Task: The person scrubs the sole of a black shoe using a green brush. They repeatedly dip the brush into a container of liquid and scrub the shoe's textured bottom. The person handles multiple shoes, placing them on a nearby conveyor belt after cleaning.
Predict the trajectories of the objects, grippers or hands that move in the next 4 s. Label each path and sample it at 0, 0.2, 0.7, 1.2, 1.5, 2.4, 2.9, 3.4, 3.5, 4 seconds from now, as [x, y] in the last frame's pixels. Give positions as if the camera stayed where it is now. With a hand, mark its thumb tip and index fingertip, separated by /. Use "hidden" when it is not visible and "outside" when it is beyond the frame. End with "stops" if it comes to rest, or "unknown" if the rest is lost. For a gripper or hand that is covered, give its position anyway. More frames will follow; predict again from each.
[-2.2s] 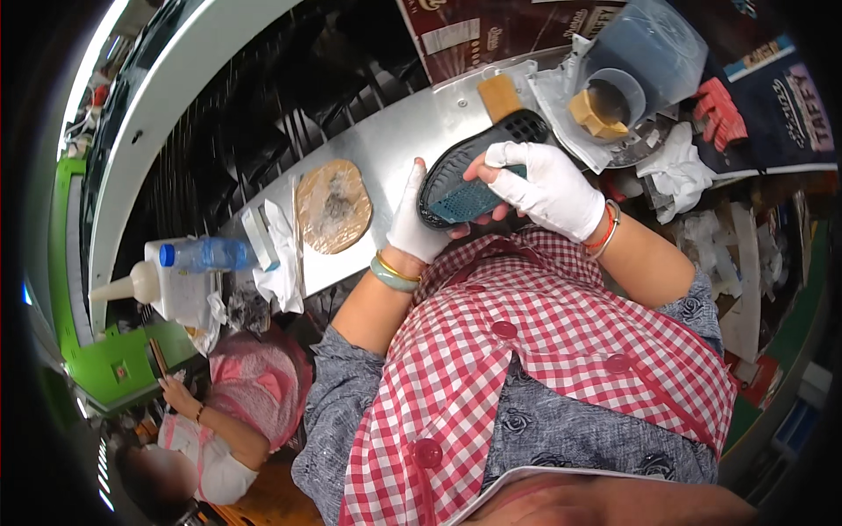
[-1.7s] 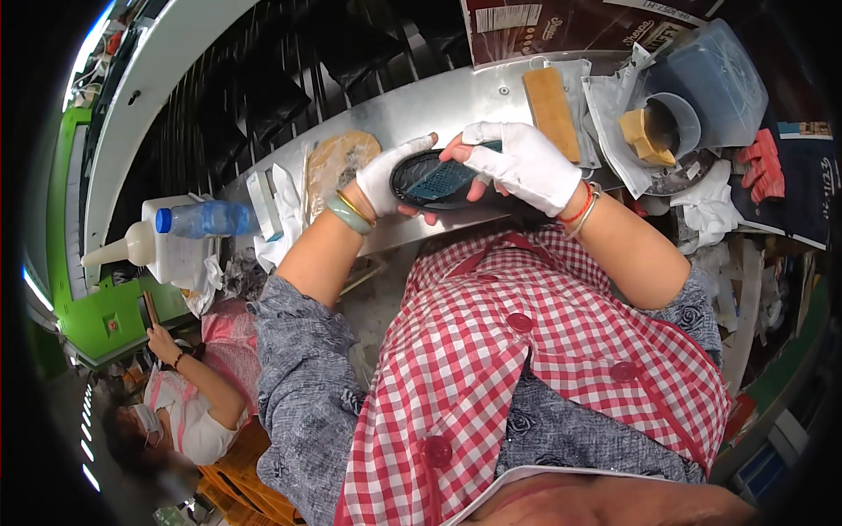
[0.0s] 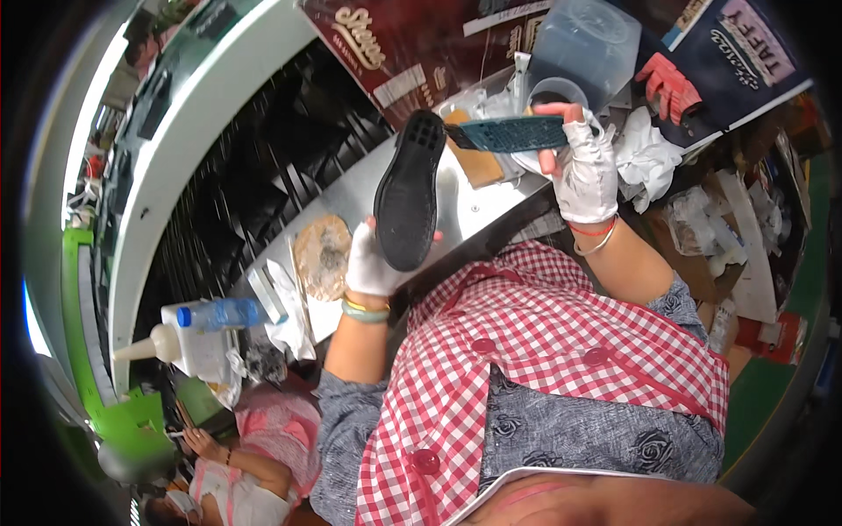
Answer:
green textured brush: [507, 134] [557, 123] [562, 122] [588, 130] [597, 113] [560, 129] [481, 174] [477, 205] [472, 215] [468, 235]
black shoe sole: [409, 189] [379, 136] outside outside outside hidden hidden hidden hidden hidden
black shoe sole: hidden hidden [189, 18] [205, 20] [186, 56] [444, 197] [445, 198] [435, 185] [432, 184] [457, 200]
left hand: [358, 204]/[413, 196] [297, 174]/[381, 127] outside [207, 6]/[203, 27] [202, 87]/[201, 59] [403, 208]/[443, 190] [377, 214]/[441, 187] [371, 202]/[428, 171] [370, 202]/[426, 169] [394, 194]/[455, 184]
right hand: [573, 113]/[538, 115] [618, 121]/[594, 114] [623, 121]/[600, 116] [639, 126]/[617, 122] [628, 103]/[616, 101] [597, 110]/[582, 115] [505, 140]/[492, 151] [493, 175]/[483, 184] [488, 185]/[480, 193] [473, 211]/[470, 220]

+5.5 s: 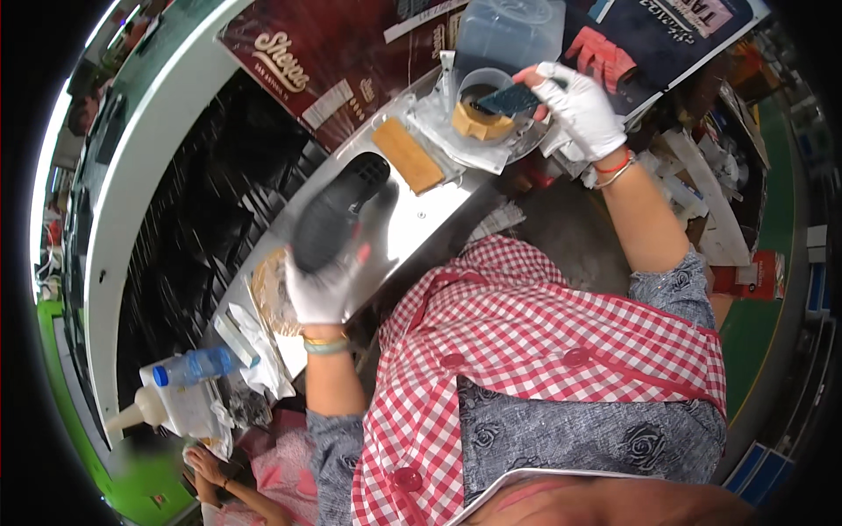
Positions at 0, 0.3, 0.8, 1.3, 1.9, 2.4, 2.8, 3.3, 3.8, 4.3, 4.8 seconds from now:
green textured brush: [508, 100] [516, 101] [454, 164] [386, 213] [388, 170] [388, 165] [387, 226] [361, 278] [319, 278] [319, 263] [308, 262]
black shoe sole: [339, 210] [368, 224] [367, 187] [364, 194] [364, 201] [371, 204] [367, 202] [375, 225] [357, 266] [357, 260] [364, 264]
left hand: [295, 247]/[324, 216] [336, 256]/[368, 236] [334, 226]/[373, 197] [335, 240]/[383, 200] [343, 257]/[385, 212] [344, 259]/[388, 214] [332, 246]/[384, 210] [322, 252]/[374, 230] [307, 247]/[340, 245] [306, 232]/[335, 255] [313, 238]/[342, 253]
right hand: [527, 77]/[515, 82] [521, 82]/[512, 86] [486, 114]/[468, 132] [417, 165]/[403, 180] [415, 138]/[399, 149] [411, 127]/[398, 140] [409, 186]/[401, 200] [383, 236]/[380, 245] [325, 251]/[334, 259] [334, 230]/[346, 239] [366, 220]/[363, 222]

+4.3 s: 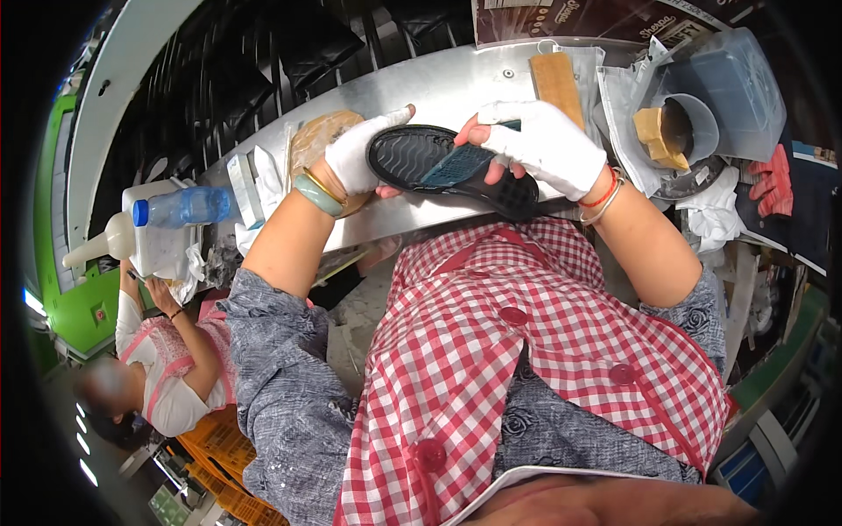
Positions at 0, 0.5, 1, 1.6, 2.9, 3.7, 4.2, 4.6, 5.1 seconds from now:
green textured brush: [459, 163] [490, 159] [499, 187] [791, 357] [321, 414] stops
left hand: [407, 108]/[428, 150] [411, 119]/[436, 152] [390, 122]/[435, 146] unknown
right hand: [470, 129]/[465, 145] [524, 146]/[508, 142] [545, 206]/[536, 169] [666, 168]/[661, 134] [500, 128]/[492, 115] [509, 129]/[505, 130] [514, 128]/[508, 114] [518, 128]/[515, 104] [516, 127]/[512, 105]

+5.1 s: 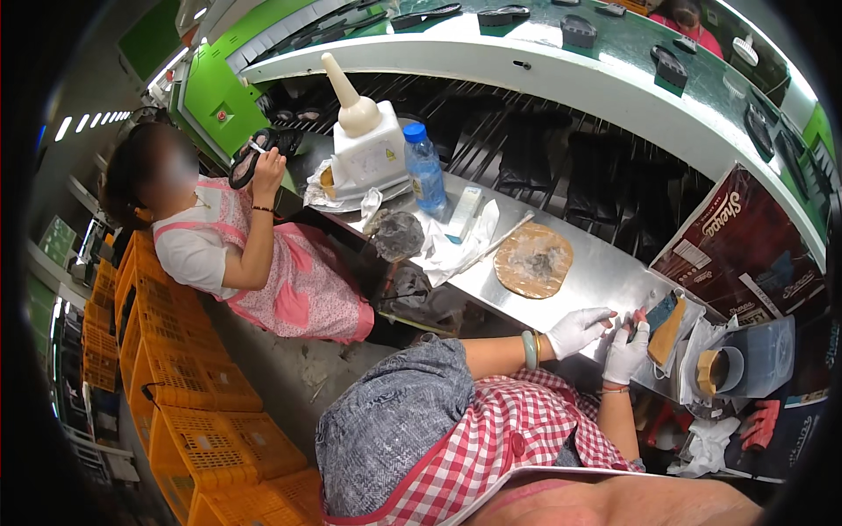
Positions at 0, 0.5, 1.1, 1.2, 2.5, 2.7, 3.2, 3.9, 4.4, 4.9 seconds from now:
green textured brush: [662, 310] [662, 310] [662, 310] [662, 310] [662, 310] [781, 395] [755, 394] [749, 384] [689, 347] [661, 348]
black shoe sole: [668, 66] [668, 66] [668, 66] [668, 66] [619, 294] [600, 314] [616, 317] [627, 319] [625, 321] [623, 314]
left hand: [604, 327]/[614, 313] [604, 328]/[614, 315] [613, 312]/[622, 300] [625, 198]/[629, 176] [571, 319]/[585, 288] [566, 302]/[568, 293] [600, 300]/[614, 315] [606, 292]/[625, 309] [597, 287]/[623, 309] [593, 282]/[622, 300]
right hand: [629, 326]/[636, 312] [627, 326]/[636, 311] [631, 333]/[638, 317] [623, 331]/[630, 316] [667, 365]/[675, 348] [733, 385]/[735, 373] [730, 374]/[726, 371] [724, 387]/[717, 381] [678, 339]/[668, 334] [642, 352]/[637, 349]

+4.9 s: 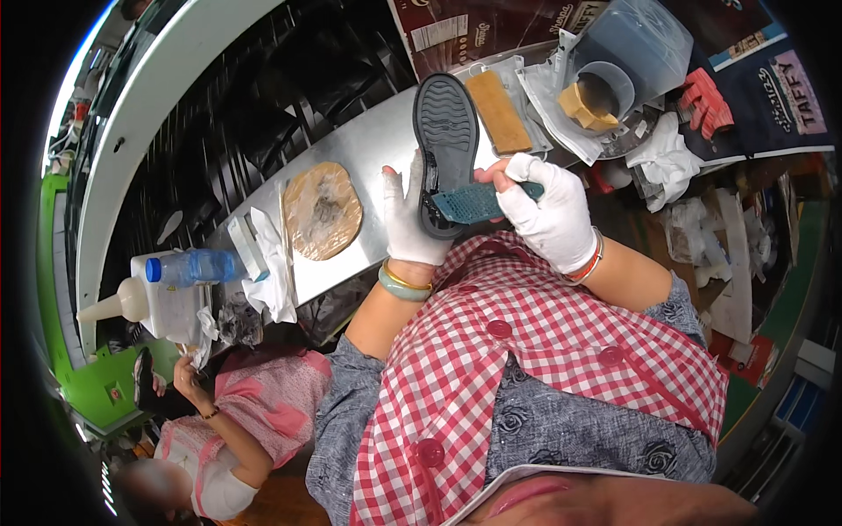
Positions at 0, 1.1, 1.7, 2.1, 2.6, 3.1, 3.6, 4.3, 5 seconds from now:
green textured brush: [478, 201] [462, 212] [518, 203] [605, 101] [604, 111] [476, 154] [475, 129] [474, 151] [449, 206]
black shoe sole: [446, 155] [474, 226] [466, 221] [419, 153] [438, 155] [456, 127] [464, 136] [461, 143] [452, 190]
left hand: [381, 169]/[433, 143] [426, 154]/[484, 187] [419, 158]/[466, 195] [368, 168]/[402, 151] [396, 176]/[436, 164] [416, 156]/[468, 138] [424, 170]/[473, 148] [417, 175]/[471, 155] [392, 175]/[444, 174]
right hand: [496, 181]/[488, 182] [439, 199]/[438, 209] [531, 172]/[522, 181] [645, 86]/[632, 88] [646, 99]/[630, 99] [532, 125]/[511, 131] [538, 107]/[520, 109] [526, 123]/[510, 129] [449, 180]/[442, 191]

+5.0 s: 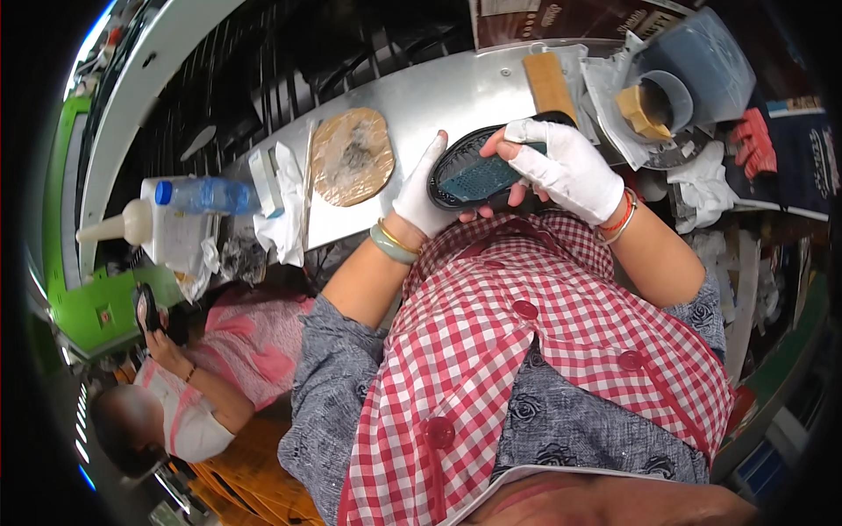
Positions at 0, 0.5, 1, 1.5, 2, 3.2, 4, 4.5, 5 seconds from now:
green textured brush: [483, 178] [431, 164] [453, 156] [516, 145] [474, 140] [653, 89] [656, 70] [649, 85] [690, 116]
black shoe sole: [493, 160] [444, 168] [450, 163] [456, 156] [474, 116] hidden hidden hidden hidden
black shoe sole: hidden hidden hidden hidden hidden hidden outside [464, 133] [484, 116]
left hand: [436, 132]/[488, 143] [410, 132]/[442, 152] [417, 116]/[435, 154] [412, 113]/[441, 152] [413, 104]/[464, 118] outside [405, 35]/outside [438, 150]/[460, 142] [454, 119]/[489, 118]
right hand: [502, 146]/[490, 156] [439, 134]/[438, 150] [455, 126]/[451, 140] [537, 110]/[526, 121] [503, 140]/[491, 130] [686, 115]/[676, 92] [700, 94]/[690, 72] [694, 101]/[679, 90] [733, 121]/[718, 111]

